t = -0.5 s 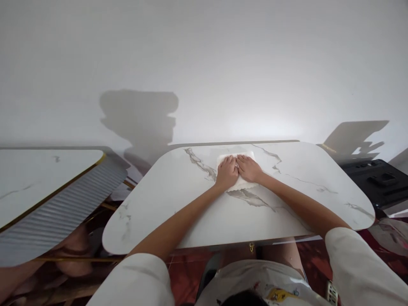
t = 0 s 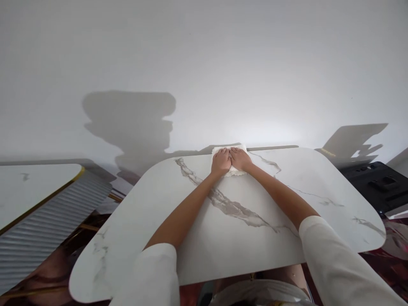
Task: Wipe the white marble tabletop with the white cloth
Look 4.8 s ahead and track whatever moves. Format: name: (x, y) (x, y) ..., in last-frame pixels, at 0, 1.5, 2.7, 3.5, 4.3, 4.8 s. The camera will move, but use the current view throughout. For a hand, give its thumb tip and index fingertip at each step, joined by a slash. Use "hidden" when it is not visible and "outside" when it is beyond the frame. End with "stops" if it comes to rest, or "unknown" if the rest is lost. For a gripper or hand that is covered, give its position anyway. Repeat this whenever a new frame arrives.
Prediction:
white cleaning cloth: (229, 160) (266, 234) (253, 156) (265, 178) (299, 221) (270, 165)
left hand: (228, 156)/(231, 151) (262, 228)/(262, 205) (253, 152)/(252, 148) (265, 174)/(264, 164) (300, 220)/(292, 197) (271, 162)/(270, 155)
right hand: (231, 157)/(229, 150) (270, 229)/(259, 209) (255, 151)/(248, 146) (268, 174)/(262, 165) (301, 213)/(289, 198) (273, 162)/(266, 155)

